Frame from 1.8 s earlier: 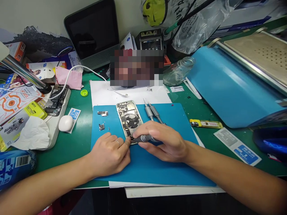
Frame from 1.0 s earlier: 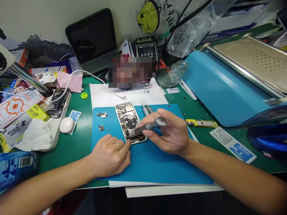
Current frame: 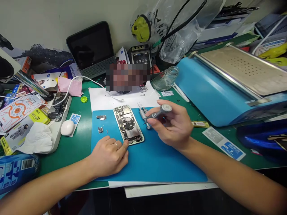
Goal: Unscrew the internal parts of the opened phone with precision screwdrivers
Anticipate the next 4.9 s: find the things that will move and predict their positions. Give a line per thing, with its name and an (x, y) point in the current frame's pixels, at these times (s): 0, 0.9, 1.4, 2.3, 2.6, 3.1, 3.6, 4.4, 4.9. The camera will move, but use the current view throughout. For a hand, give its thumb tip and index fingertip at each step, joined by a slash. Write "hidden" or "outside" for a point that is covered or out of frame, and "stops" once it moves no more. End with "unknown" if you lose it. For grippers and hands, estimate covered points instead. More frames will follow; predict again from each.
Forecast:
right hand: (147, 120)/(155, 101) (159, 108)/(153, 113) (158, 108)/(154, 115) (158, 109)/(157, 117) (158, 109)/(156, 117) (157, 108)/(153, 113) (154, 111)/(151, 113) (151, 112)/(150, 114) (151, 111)/(150, 114)

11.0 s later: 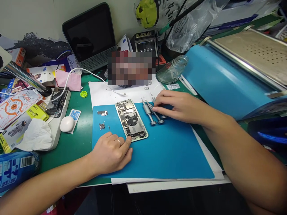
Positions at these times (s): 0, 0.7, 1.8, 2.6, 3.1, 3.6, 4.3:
silver-grey precision screwdriver: (147, 109) (147, 109) (146, 111) (167, 97) (162, 99) (165, 99) (146, 112)
right hand: (154, 109)/(155, 110) (155, 113)/(148, 111) (150, 116)/(143, 116) (160, 102)/(158, 98) (157, 105)/(157, 100) (160, 105)/(164, 90) (149, 114)/(142, 117)

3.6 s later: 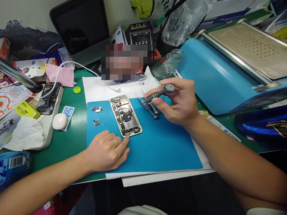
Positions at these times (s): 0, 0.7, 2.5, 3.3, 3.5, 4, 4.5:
silver-grey precision screwdriver: (158, 94) (140, 107) (144, 105) stops
dark grey precision screwdriver: (147, 106) (147, 106) (147, 106) (156, 101) (155, 99) (149, 100) (149, 101)
left hand: (129, 149)/(129, 139) (127, 145)/(127, 133) unknown
right hand: (153, 100)/(157, 85) (143, 110)/(136, 113) (149, 103)/(140, 102) (150, 106)/(145, 100) (148, 105)/(145, 97) (146, 108)/(157, 88) (144, 109)/(155, 88)

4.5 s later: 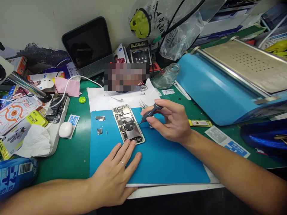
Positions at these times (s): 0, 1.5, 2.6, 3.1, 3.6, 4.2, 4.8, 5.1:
dark grey precision screwdriver: (151, 112) (151, 112) (151, 113) (158, 111) (149, 125) (141, 132) stops
right hand: (146, 120)/(155, 102) (148, 119)/(157, 101) (147, 119)/(156, 102) (152, 119)/(170, 101) (142, 131)/(155, 118) (138, 135)/(140, 127) (137, 137)/(139, 129) (137, 137)/(140, 129)

